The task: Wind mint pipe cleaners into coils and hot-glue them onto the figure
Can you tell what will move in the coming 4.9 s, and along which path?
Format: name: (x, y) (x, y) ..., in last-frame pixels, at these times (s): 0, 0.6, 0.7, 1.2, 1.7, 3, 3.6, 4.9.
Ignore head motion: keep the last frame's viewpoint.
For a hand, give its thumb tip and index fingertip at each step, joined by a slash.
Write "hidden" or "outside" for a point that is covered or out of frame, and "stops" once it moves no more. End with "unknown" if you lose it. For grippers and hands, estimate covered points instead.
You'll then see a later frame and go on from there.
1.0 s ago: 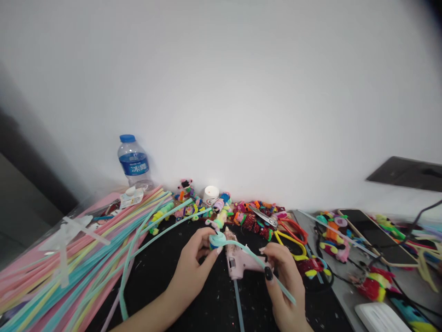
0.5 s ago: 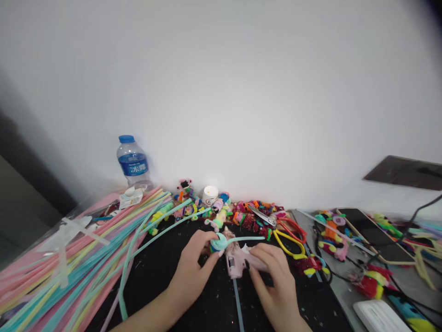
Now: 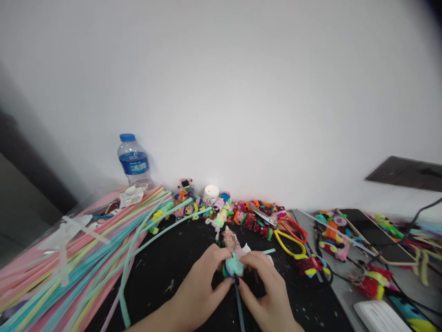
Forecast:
left hand: (226, 277)/(234, 261) (226, 279)/(232, 266) (227, 278)/(232, 265) (228, 275)/(234, 265) (229, 277)/(234, 264) (229, 278)/(236, 265) (229, 278)/(236, 266) (227, 283)/(238, 275)
right hand: (244, 277)/(239, 265) (245, 277)/(240, 265) (247, 277)/(241, 264) (251, 276)/(245, 259) (252, 275)/(247, 259) (252, 275)/(246, 258) (253, 275)/(247, 259) (245, 284)/(240, 259)

